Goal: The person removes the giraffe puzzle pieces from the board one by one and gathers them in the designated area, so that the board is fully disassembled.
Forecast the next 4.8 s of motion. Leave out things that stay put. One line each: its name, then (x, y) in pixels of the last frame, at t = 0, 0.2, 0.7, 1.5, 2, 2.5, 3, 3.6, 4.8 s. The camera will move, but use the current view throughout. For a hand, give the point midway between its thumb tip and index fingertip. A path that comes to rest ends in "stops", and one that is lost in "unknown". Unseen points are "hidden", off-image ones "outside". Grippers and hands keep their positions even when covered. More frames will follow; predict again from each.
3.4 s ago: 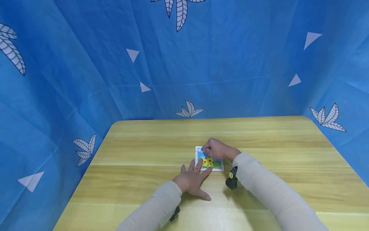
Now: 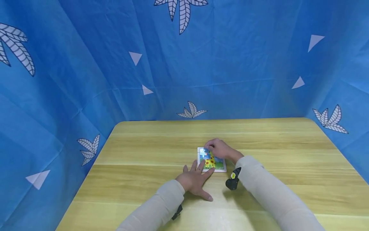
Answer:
blue corner puzzle piece with white cloud: (204, 151) (203, 151) (204, 151) (213, 147) (225, 148) (234, 151) stops
right hand: (206, 147) (205, 148) (204, 149) (214, 144) (226, 145) (234, 147) (234, 148) (233, 145) (210, 149)

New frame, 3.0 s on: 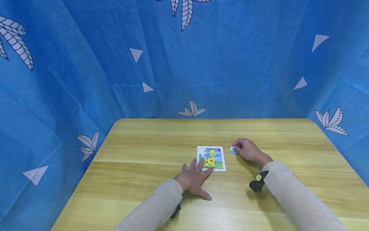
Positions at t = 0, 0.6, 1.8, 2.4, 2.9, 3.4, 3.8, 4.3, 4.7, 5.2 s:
right hand: (234, 147) (233, 145) (210, 148) (207, 150) (207, 150) (207, 148) (208, 148) (208, 150) (210, 150) (211, 152)

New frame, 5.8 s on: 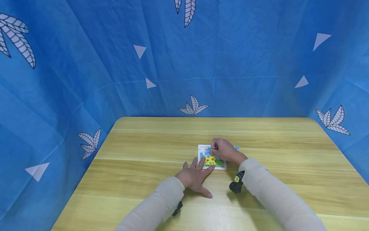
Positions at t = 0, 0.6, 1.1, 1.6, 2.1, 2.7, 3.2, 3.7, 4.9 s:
puzzle piece with giraffe head: (211, 149) (211, 148) (215, 143) (235, 140) (247, 146) (247, 149) stops
right hand: (213, 150) (211, 148) (216, 143) (235, 139) (247, 144) (247, 147) (247, 148) (246, 144) (222, 148)

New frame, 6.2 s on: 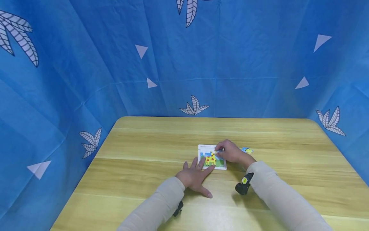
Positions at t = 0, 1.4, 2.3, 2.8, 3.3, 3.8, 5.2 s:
blue corner puzzle piece with red dot: (219, 151) (219, 147) (240, 144) (250, 146) (257, 148) (258, 151) (259, 152)
right hand: (217, 152) (219, 146) (239, 143) (249, 144) (256, 146) stops

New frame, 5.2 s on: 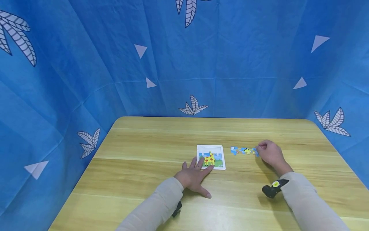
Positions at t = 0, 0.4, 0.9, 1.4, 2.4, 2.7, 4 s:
right hand: (257, 146) (248, 142) (224, 144) (211, 151) (208, 152) stops

